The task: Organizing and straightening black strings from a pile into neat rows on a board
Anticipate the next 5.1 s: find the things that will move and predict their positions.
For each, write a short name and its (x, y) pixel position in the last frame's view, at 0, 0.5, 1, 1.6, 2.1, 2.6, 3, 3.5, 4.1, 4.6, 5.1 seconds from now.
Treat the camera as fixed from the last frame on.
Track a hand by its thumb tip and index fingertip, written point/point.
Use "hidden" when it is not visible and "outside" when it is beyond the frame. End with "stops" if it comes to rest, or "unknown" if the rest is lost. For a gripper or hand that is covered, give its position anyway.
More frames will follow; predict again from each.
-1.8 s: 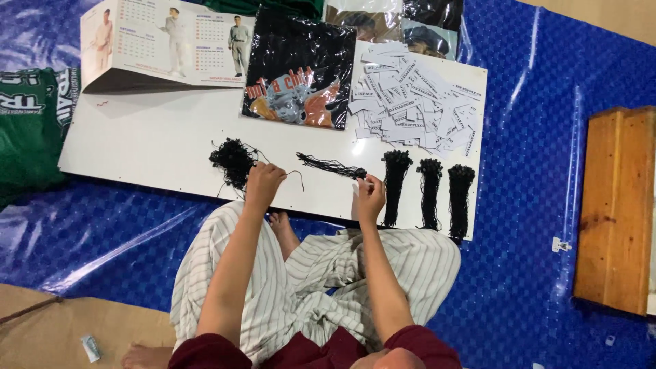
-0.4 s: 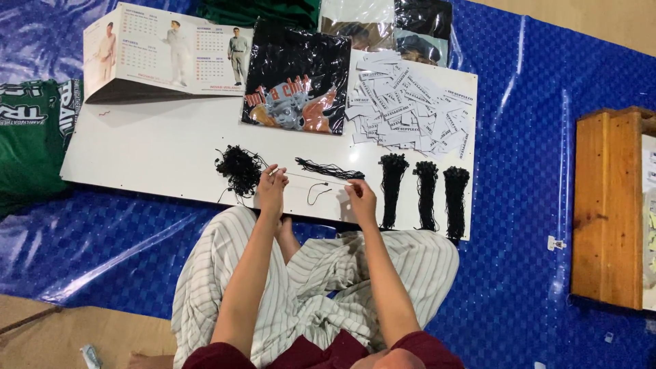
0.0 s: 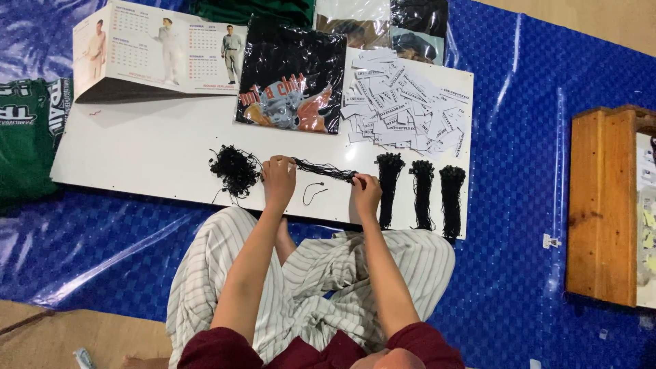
single black string: (313, 191) (310, 192) (324, 184) (329, 174) hidden hidden hidden hidden hidden hidden hidden
left hand: (295, 168)/(292, 164) (307, 192)/(302, 191) (302, 190)/(297, 181) (300, 171)/(304, 161) (303, 172)/(301, 171) (297, 178)/(299, 177) (304, 181)/(304, 174) (297, 180)/(297, 180) (295, 180)/(297, 179) (254, 170)/(246, 165) (227, 193)/(225, 190)
right hand: (355, 176)/(356, 174) (318, 185)/(320, 183) (347, 180)/(347, 179) (354, 184)/(356, 178) (349, 184)/(347, 177) (347, 189)/(348, 177) (341, 194)/(347, 175) (348, 188)/(347, 181) (349, 186)/(347, 178) (351, 191)/(350, 175) (352, 195)/(354, 185)

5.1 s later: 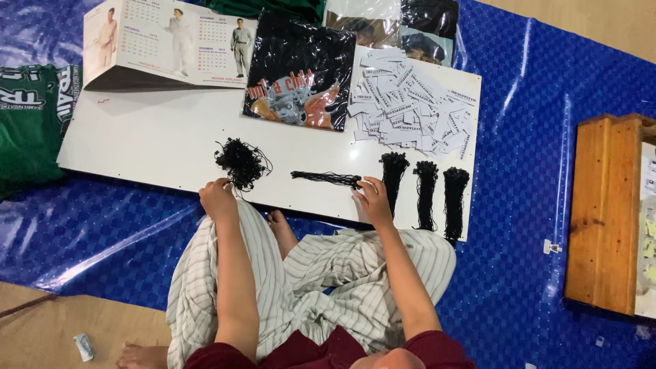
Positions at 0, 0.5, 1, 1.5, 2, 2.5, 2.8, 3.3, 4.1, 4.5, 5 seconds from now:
single black string: (230, 186) (246, 181) (287, 192) (326, 182) (326, 179) hidden hidden hidden hidden hidden hidden
left hand: (230, 185)/(227, 182) (253, 168)/(256, 168) (318, 196)/(320, 187) (296, 178)/(296, 175) (295, 177)/(294, 174) (234, 167)/(228, 172) (231, 173)/(229, 174) (232, 176)/(229, 176) (237, 180)/(231, 181) (239, 169)/(240, 169) (313, 188)/(313, 184)
right hand: (355, 192)/(357, 182) (349, 186)/(352, 177) (318, 194)/(317, 188) (361, 184)/(359, 182) (358, 182)/(360, 181) (359, 190)/(361, 184) (355, 197)/(353, 191) (359, 199)/(356, 193) (360, 198)/(358, 191) (358, 198)/(356, 191) (316, 187)/(316, 181)

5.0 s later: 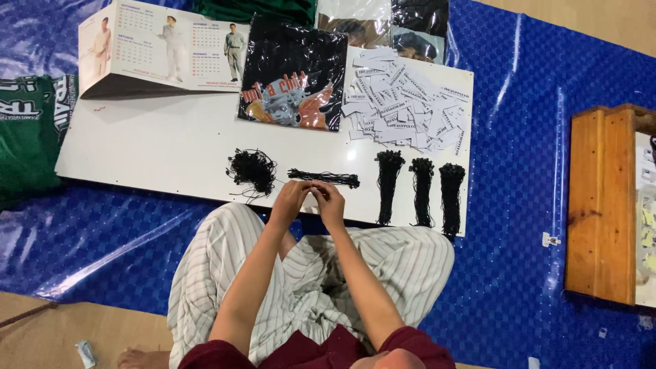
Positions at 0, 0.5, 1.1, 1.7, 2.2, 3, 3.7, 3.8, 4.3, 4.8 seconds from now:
tangled pile of black strings: (251, 171) (251, 171) (256, 172) (256, 168) (256, 168) (256, 168) (256, 168) (256, 168) (250, 171) (263, 180)
single black string: (282, 183) (282, 182) (300, 176) (319, 195) (326, 186) hidden hidden hidden hidden hidden
single black string: hidden hidden hidden hidden hidden hidden hidden hidden (232, 175) (286, 187)
left hand: (310, 189)/(310, 184) (310, 189)/(309, 183) (267, 163)/(265, 162) (324, 206)/(323, 193) (295, 185)/(294, 182) (283, 170)/(280, 169) (248, 187)/(245, 181) (247, 184)/(245, 182) (220, 177)/(224, 175) (295, 188)/(295, 185)
right hand: (312, 187)/(313, 182) (312, 186)/(315, 180) (330, 179)/(328, 179) (319, 188)/(320, 184) (360, 187)/(361, 185) (361, 188)/(362, 181) (358, 191)/(359, 183) (358, 191)/(359, 183) (363, 188)/(364, 182) (295, 188)/(294, 182)

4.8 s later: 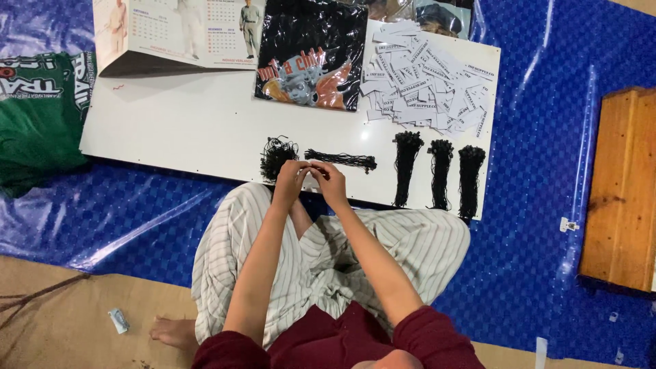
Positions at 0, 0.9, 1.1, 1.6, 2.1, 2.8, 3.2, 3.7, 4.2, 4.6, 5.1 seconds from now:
tangled pile of black strings: (279, 159) (269, 150) (274, 149) (260, 148) (254, 150) (254, 150) (254, 150) (254, 148) stops
single black string: (301, 167) (310, 167) (316, 164) (330, 170) (330, 187) (339, 161) hidden hidden hidden hidden hidden
single black string: hidden hidden hidden hidden hidden hidden hidden hidden (271, 155) (287, 164) (304, 167)
left hand: (310, 168)/(310, 165) (272, 162)/(271, 150) (279, 161)/(275, 155) (272, 162)/(265, 144) (336, 192)/(336, 178) (311, 158)/(308, 156) (302, 155)/(296, 149) (266, 168)/(263, 158) (268, 167)/(270, 153) (273, 165)/(275, 157) (268, 158)/(267, 149)
right hand: (311, 168)/(310, 162) (337, 172)/(336, 170) (347, 169)/(344, 168) (352, 170)/(348, 170) (332, 177)/(333, 175) (372, 163)/(375, 162) (371, 162)/(377, 159) (307, 170)/(309, 161) (271, 146)/(275, 152) (296, 170)/(297, 165) (331, 180)/(333, 180)

